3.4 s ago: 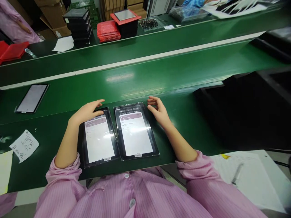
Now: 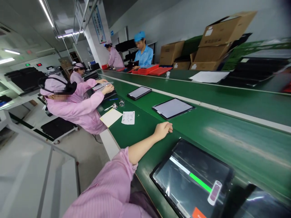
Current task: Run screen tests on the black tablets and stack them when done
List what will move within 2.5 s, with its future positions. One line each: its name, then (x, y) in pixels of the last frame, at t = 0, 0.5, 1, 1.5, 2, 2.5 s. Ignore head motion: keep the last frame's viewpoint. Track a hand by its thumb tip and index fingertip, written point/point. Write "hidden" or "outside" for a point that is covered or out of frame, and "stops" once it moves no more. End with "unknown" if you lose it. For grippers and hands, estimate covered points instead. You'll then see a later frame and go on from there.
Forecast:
left hand: (172, 125)/(172, 129) (173, 149)/(170, 141) (160, 165)/(157, 154) (156, 170)/(159, 155) stops

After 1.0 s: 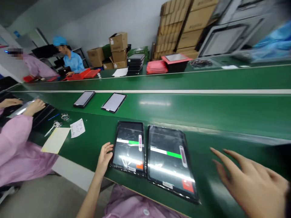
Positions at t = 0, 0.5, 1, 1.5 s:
left hand: (112, 151)/(109, 144) (112, 157)/(110, 144) stops

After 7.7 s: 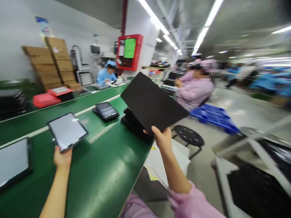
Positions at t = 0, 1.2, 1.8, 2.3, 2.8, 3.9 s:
black tablet in plastic film: (67, 131) hidden (101, 153) (95, 164) stops
black tablet in plastic film: (13, 162) (20, 157) (29, 163) outside stops
left hand: (59, 144)/(62, 136) (17, 177)/(28, 164) (29, 191)/(33, 182) outside outside outside

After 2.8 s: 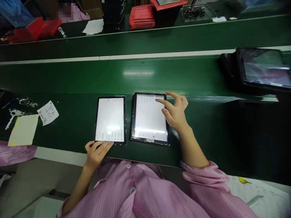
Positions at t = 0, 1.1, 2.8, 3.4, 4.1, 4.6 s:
left hand: (108, 144)/(113, 143) (109, 141)/(100, 128) (130, 123)/(127, 112) (123, 110)/(121, 104) (127, 93)/(129, 95) (132, 93)/(128, 101)
right hand: (161, 107)/(155, 102) (151, 122)/(144, 121) unknown

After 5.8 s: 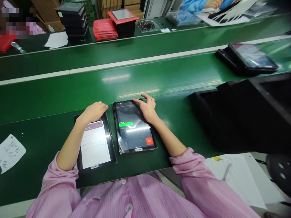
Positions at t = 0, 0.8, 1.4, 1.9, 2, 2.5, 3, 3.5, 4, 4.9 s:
left hand: (107, 105)/(107, 111) (103, 101)/(102, 110) (108, 111)/(112, 105) (99, 113)/(100, 102) (99, 114)/(100, 102) (100, 122)/(101, 102) (98, 116)/(100, 105) (100, 134)/(102, 106) (103, 128)/(107, 121) (101, 128)/(106, 119)
right hand: (141, 106)/(133, 102) (146, 103)/(137, 100) (158, 93)/(141, 97) (142, 105)/(134, 100) (140, 107)/(133, 103) (137, 127)/(138, 99) (142, 110)/(144, 97) (139, 119)/(140, 100) (142, 113)/(144, 110) (142, 113)/(144, 108)

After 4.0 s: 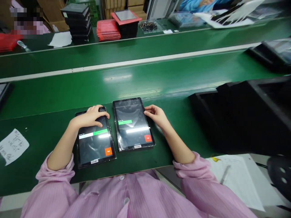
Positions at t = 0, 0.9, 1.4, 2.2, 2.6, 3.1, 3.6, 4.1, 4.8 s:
black tablet in plastic film: (133, 124) (133, 124) (133, 124) (133, 124) (133, 124) (133, 128) stops
left hand: (103, 125)/(108, 119) (101, 125)/(107, 117) (101, 125)/(108, 109) (102, 125)/(106, 108) (102, 125)/(107, 108) (102, 125)/(107, 109) (103, 127)/(107, 111) (103, 127)/(108, 110) (103, 126)/(108, 108)
right hand: (142, 112)/(144, 109) (143, 112)/(144, 107) (144, 109)/(143, 107) (145, 107)/(144, 107) (145, 98)/(141, 92) (142, 99)/(132, 97) (140, 100)/(132, 100) stops

